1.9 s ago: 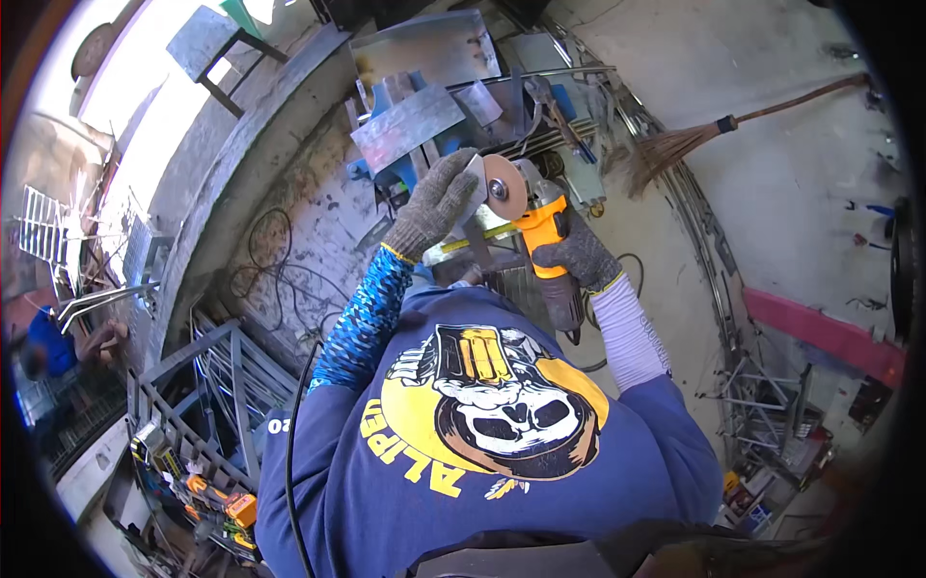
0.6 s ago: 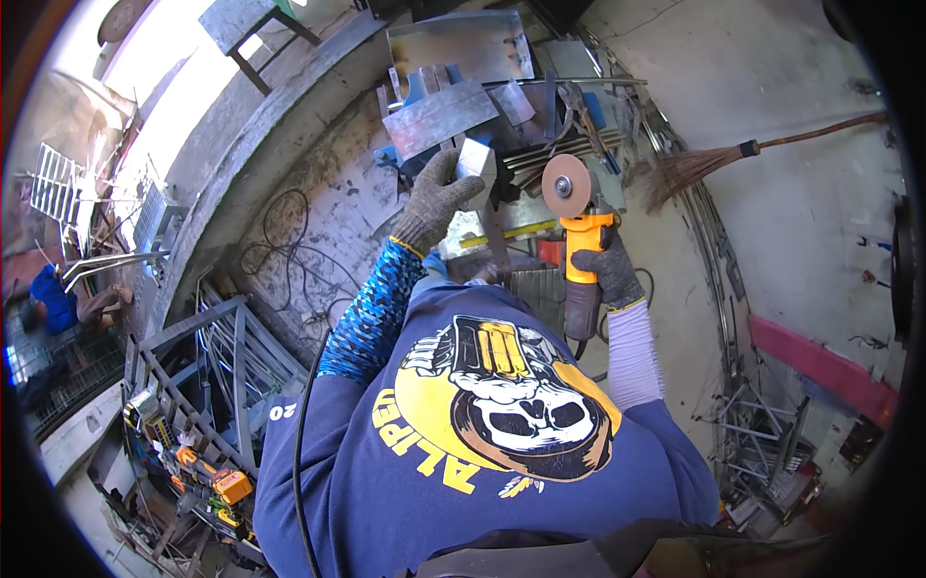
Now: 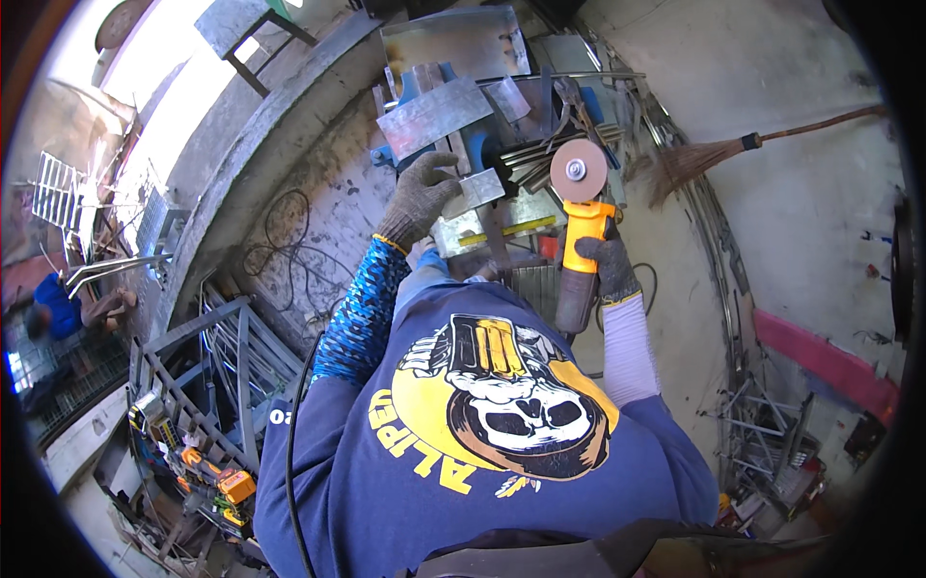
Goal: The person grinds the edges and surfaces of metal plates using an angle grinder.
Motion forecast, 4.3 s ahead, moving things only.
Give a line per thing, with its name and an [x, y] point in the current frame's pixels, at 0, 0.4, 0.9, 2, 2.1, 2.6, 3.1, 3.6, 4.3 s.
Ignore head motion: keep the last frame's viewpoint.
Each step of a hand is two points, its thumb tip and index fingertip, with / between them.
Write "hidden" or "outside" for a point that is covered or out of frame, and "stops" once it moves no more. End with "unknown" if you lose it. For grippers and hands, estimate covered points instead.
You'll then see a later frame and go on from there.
orange angle grinder: [583, 231] [575, 209] [574, 206] [606, 343] [605, 355] [544, 424] [517, 478] [547, 402] [565, 349]
small shiny metal plate: [473, 192] [521, 217] [531, 209] hidden hidden hidden hidden [439, 264] [454, 235]
left hand: [457, 187]/[454, 163] [516, 208]/[520, 188] [520, 221]/[526, 194] [443, 253]/[434, 251] [448, 255]/[443, 257] [436, 303]/[433, 300] [453, 276]/[450, 267] [422, 275]/[426, 264] [433, 241]/[433, 217]
right hand: [577, 247]/[574, 213] [571, 220]/[562, 190] [573, 212]/[564, 188] [614, 338]/[599, 332] [614, 352]/[601, 339] [553, 429]/[546, 412] [517, 456]/[511, 444] [554, 403]/[542, 390] [565, 355]/[561, 336]

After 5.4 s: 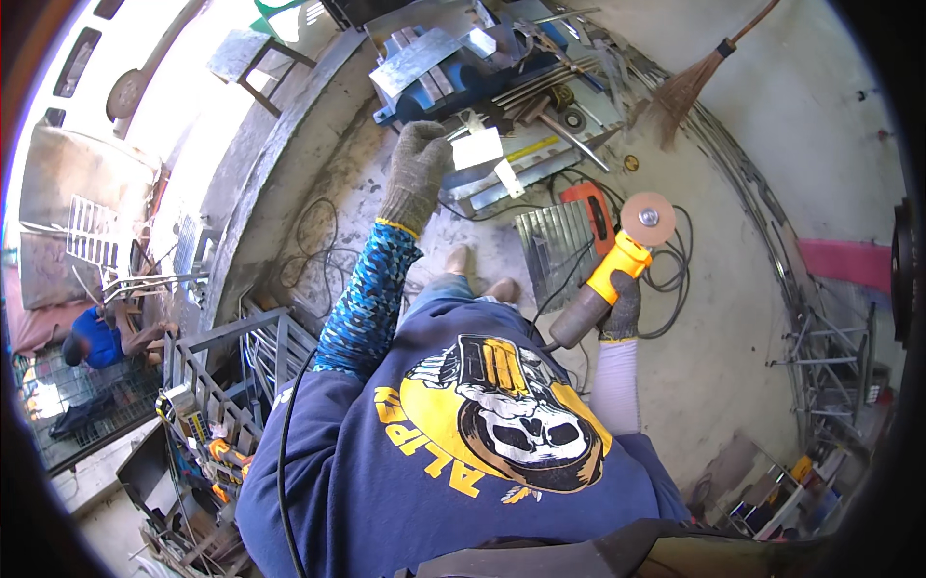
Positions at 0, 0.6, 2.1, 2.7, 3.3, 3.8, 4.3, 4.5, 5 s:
orange angle grinder: [613, 270] [551, 171] [577, 167] [569, 168] [558, 160] [554, 159] [556, 161] [556, 162] [558, 169]
small shiny metal plate: [475, 149] [485, 145] [458, 110] [467, 116] [467, 110] [476, 117] [467, 112] [468, 112] [475, 121]
left hand: [448, 144]/[445, 133] [473, 139]/[473, 116] [441, 100]/[444, 106] [449, 107]/[448, 113] [451, 102]/[455, 110] [457, 109]/[461, 117] [450, 106]/[454, 111] [450, 107]/[454, 112] [454, 118]/[451, 117]
right hand: [617, 274]/[607, 258] [546, 175]/[542, 148] [564, 180]/[570, 148] [555, 179]/[565, 145] [546, 175]/[555, 134] [545, 178]/[550, 126] [544, 183]/[553, 127] [545, 187]/[551, 125] [544, 195]/[552, 131]

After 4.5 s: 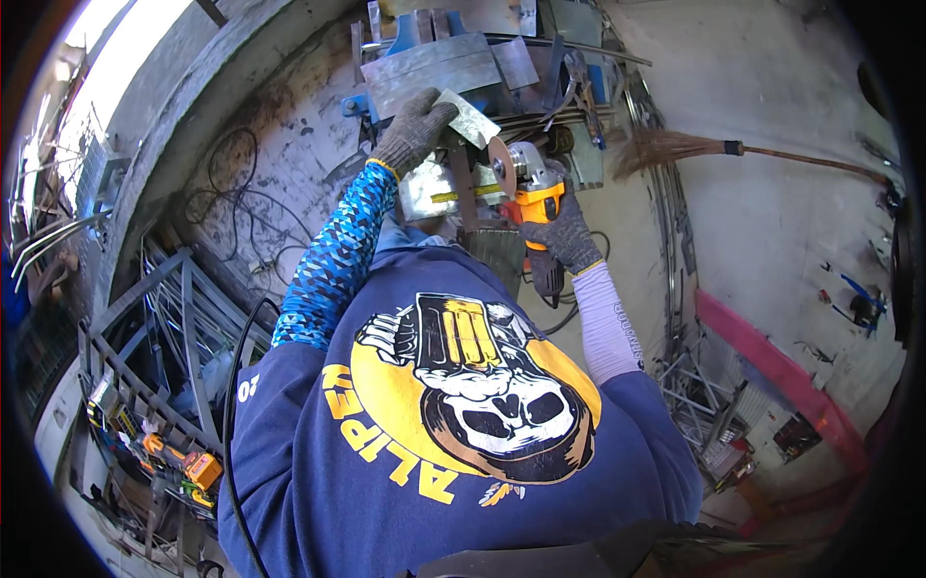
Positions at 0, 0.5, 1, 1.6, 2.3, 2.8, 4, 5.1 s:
orange angle grinder: [537, 207] [539, 217] [539, 225] [538, 224] [536, 226] [537, 223] stops
small shiny metal plate: [469, 118] [468, 125] [471, 132] stops
left hand: [454, 109]/[450, 107] [449, 116]/[441, 106] [455, 123]/[449, 117] [451, 121]/[447, 121] [453, 125]/[451, 126] [456, 125]/[451, 121] stops
right hand: [519, 228]/[545, 166] [518, 238]/[546, 176] [519, 247]/[549, 183] [515, 245]/[548, 181] stops

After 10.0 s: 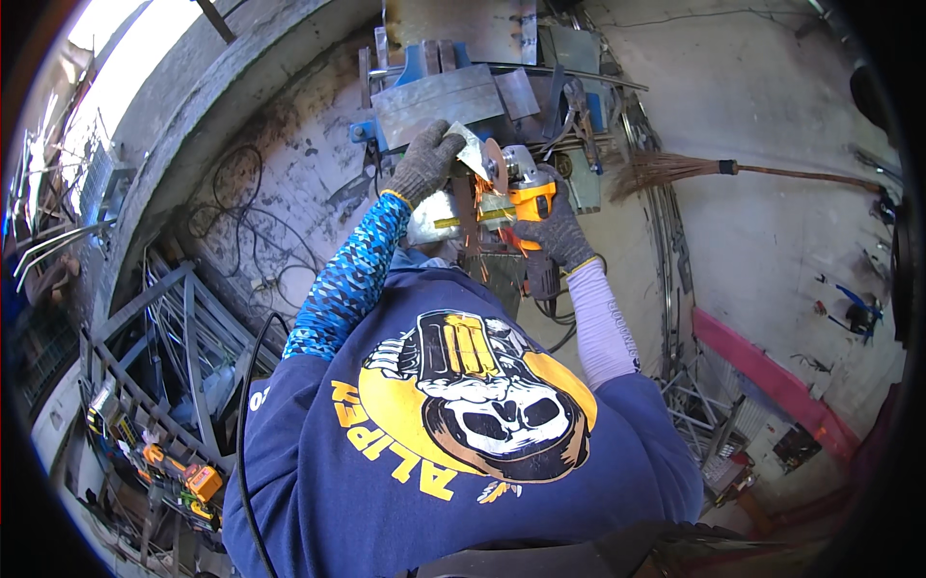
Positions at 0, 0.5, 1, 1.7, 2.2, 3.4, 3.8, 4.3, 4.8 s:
orange angle grinder: [531, 205] [549, 234] [539, 233] [527, 230] [531, 223] [527, 218] [523, 220] [520, 218] [529, 223]
small shiny metal plate: [469, 149] [458, 128] [467, 144] [461, 138] [461, 131] [464, 137] [469, 150] [462, 143] [421, 102]
left hand: [458, 140]/[455, 137] [442, 124]/[450, 123] [455, 137]/[455, 138] [456, 136]/[450, 142] [444, 133]/[453, 130] [450, 142]/[448, 137] [465, 149]/[452, 148] [458, 143]/[443, 140] [408, 114]/[421, 103]
right hand: [513, 230]/[543, 169] [529, 248]/[557, 194] [520, 250]/[541, 201] [510, 247]/[529, 200] [513, 236]/[535, 195] [509, 234]/[539, 183] [508, 235]/[536, 181] [506, 234]/[535, 176] [509, 240]/[538, 186]

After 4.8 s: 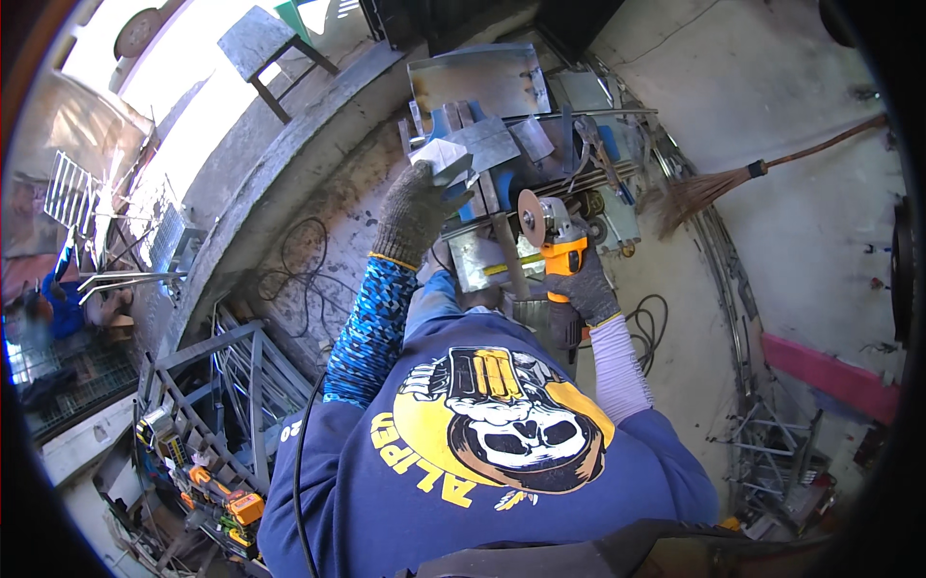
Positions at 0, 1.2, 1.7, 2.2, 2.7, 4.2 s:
small shiny metal plate: [441, 159] [496, 201] [492, 202] [492, 196] [485, 183] [467, 186]
left hand: [431, 171]/[443, 161] [483, 201]/[489, 184] [476, 200]/[479, 188] [474, 200]/[471, 182] [477, 202]/[480, 170] [456, 183]/[461, 165]
right hand: [545, 279]/[567, 224] [544, 270]/[553, 233] [545, 270]/[562, 221] [548, 271]/[573, 215] [554, 277]/[577, 231] [550, 279]/[571, 251]

